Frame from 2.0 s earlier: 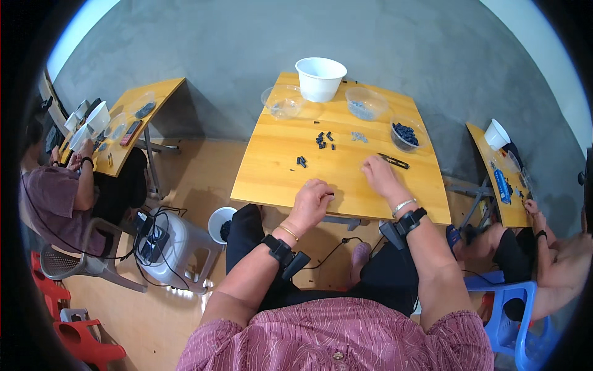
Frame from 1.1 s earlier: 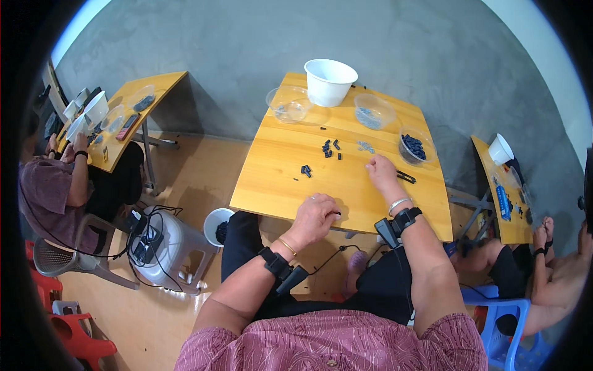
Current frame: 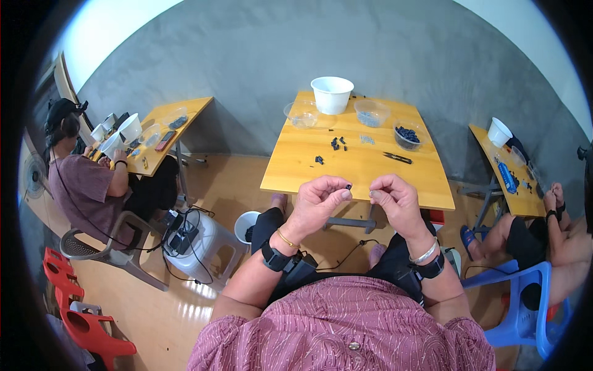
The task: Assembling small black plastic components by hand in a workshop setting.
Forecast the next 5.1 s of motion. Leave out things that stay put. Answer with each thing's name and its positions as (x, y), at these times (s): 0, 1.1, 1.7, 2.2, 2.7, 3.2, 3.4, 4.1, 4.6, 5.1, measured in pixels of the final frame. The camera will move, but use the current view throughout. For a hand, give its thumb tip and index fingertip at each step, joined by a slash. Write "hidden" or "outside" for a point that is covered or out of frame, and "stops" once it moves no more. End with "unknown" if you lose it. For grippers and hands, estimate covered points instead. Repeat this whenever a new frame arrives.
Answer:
small black plastic plug: (348, 186) (360, 194) (363, 192) (364, 188) (339, 181) (321, 180) stops
small black plastic sleeve: (331, 131) (331, 131) (331, 131) (331, 131) (331, 131) (331, 131) (331, 131) (331, 131) (340, 138) (352, 147)
left hand: (344, 193)/(347, 185) (352, 198)/(359, 194) (354, 196)/(361, 195) (357, 191)/(364, 189) (335, 185)/(339, 184) (317, 184)/(321, 182) (319, 186)/(323, 184) (322, 188)/(327, 186) (322, 187)/(327, 186) (321, 184)/(325, 182)
right hand: (373, 193)/(371, 190) (367, 195)/(368, 193) (375, 196)/(371, 185) (357, 207)/(362, 176) (348, 171)/(347, 170) (352, 143)/(352, 142) (346, 141)/(345, 140) (341, 143)/(340, 141) (333, 133)/(334, 133) (358, 149)/(359, 150)

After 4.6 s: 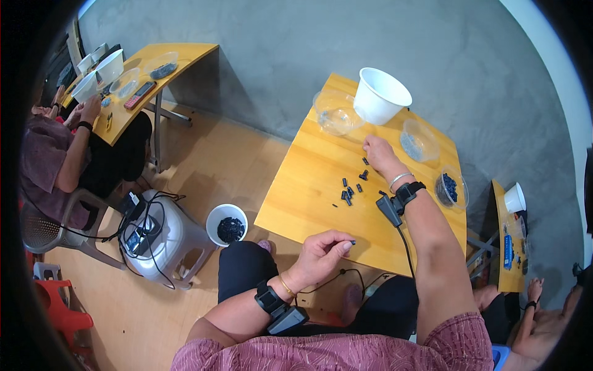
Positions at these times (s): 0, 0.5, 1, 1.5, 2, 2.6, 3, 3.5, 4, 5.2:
small black plastic plug: (353, 242) (351, 236) (381, 229) (378, 232) (371, 218) (376, 224) (376, 223) (375, 222) (374, 223) (375, 230)
small black plastic sleeve: (383, 170) (402, 201) (432, 212) (403, 190) (403, 190) (403, 190) (397, 205) (389, 224) (386, 227) (383, 232)
left hand: (346, 247)/(351, 245) (346, 240)/(350, 236) (376, 230)/(379, 229) (373, 234)/(376, 234) (365, 221)/(370, 222) (370, 226)/(375, 227) (371, 227)/(375, 226) (368, 225)/(374, 223) (367, 226)/(373, 223) (370, 230)/(374, 230)
right hand: (366, 149)/(367, 148) (399, 194)/(398, 194) (420, 206)/(419, 206) (415, 194)/(415, 194) (381, 230)/(386, 226) (387, 180)/(391, 180) (383, 188)/(387, 186) (391, 222)/(390, 221) (386, 225)/(387, 225) (381, 231)/(382, 230)

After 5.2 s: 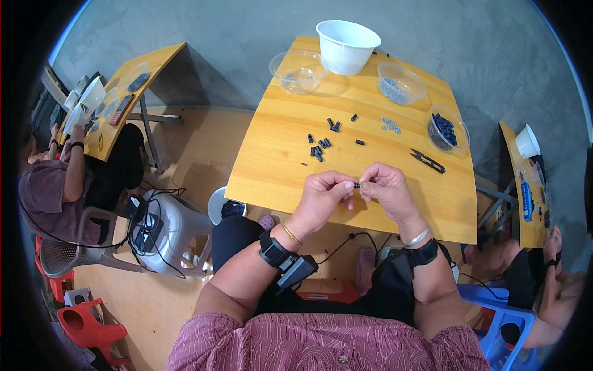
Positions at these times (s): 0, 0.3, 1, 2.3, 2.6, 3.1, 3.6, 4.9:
small black plastic plug: (355, 185) (357, 181) (353, 179) (363, 198) (361, 194) (358, 187) (354, 180) hidden
left hand: (349, 186)/(353, 186) (350, 181)/(353, 184) (344, 181)/(352, 175) (359, 204)/(358, 201) (356, 206)/(356, 204) (353, 205)/(353, 207) (356, 190)/(351, 195) (354, 198)/(355, 198)
right hand: (360, 185)/(361, 184) (369, 178)/(368, 173) (361, 184)/(362, 181) (376, 190)/(373, 189) (364, 167)/(359, 163) (363, 173)/(359, 177) (373, 186)/(372, 179) (444, 160)/(445, 155)

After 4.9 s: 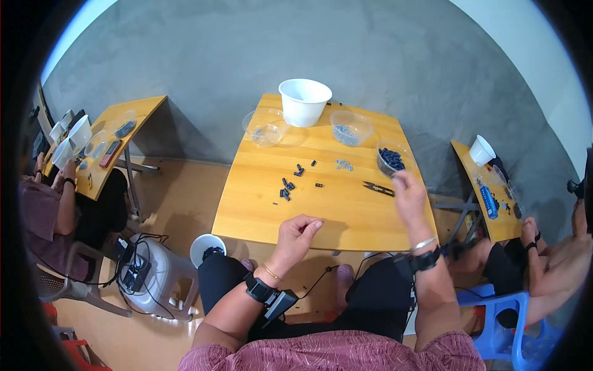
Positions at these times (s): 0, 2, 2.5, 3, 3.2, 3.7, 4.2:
handful of black plastic parts: hidden hidden hidden (314, 113) (323, 115) (338, 97) (356, 163)
left hand: (320, 225)/(321, 225) (286, 214)/(287, 211) (285, 214)/(287, 211) (285, 213)/(286, 211) (285, 213)/(287, 210) (284, 212)/(283, 208) (298, 217)/(275, 185)
right hand: (393, 184)/(393, 179) (307, 132)/(308, 120) (310, 123)/(313, 121) (311, 124)/(316, 122) (310, 113)/(315, 115) (326, 86)/(330, 91) (350, 145)/(349, 153)

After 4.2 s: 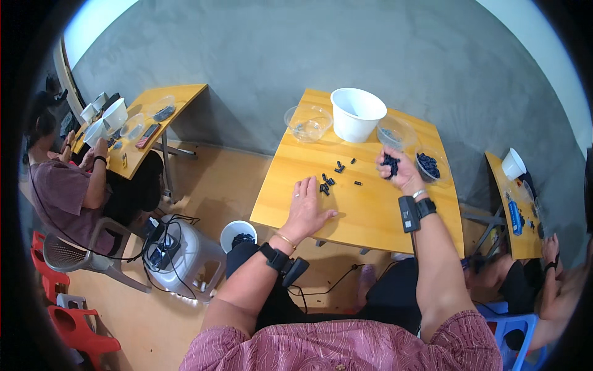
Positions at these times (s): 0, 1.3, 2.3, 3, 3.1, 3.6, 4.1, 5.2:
handful of black plastic parts: (390, 165) (382, 183) (376, 175) (347, 165) (348, 166) (349, 169) stops
left hand: (331, 213)/(311, 180) (358, 182)/(354, 161) (334, 191)/(335, 175) (338, 192)/(335, 176) (338, 192)/(336, 176) (338, 193)/(336, 177) (337, 191)/(335, 175) (302, 175)/(301, 170)
right hand: (385, 146)/(384, 155) (384, 167)/(381, 171) (366, 167)/(366, 173) (341, 166)/(347, 166) (340, 166)/(346, 166) (353, 149)/(351, 151) (395, 167)/(386, 171) (382, 183)/(375, 189)

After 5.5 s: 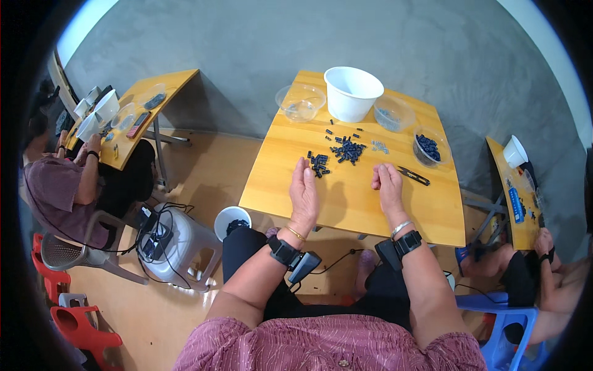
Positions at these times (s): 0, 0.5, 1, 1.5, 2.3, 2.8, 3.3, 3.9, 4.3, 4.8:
small black plastic plug: (329, 132) (329, 132) (329, 132) (329, 132) (331, 131) (340, 178) (344, 183) (348, 190) stops
left hand: (305, 171)/(300, 161) (334, 187)/(336, 182) (341, 191)/(343, 187) (343, 192)/(344, 187) (343, 193)/(344, 190) (340, 189)/(343, 180) (340, 192)/(345, 193) (346, 196)/(349, 195) stops
right hand: (380, 167)/(373, 173) (388, 162)/(388, 164) (376, 152)/(376, 146) (379, 152)/(378, 150) (333, 132)/(334, 131) (342, 184)/(343, 179) (382, 171)/(381, 168) (385, 158)/(386, 157) (381, 166)/(380, 166) (394, 171)/(393, 168)

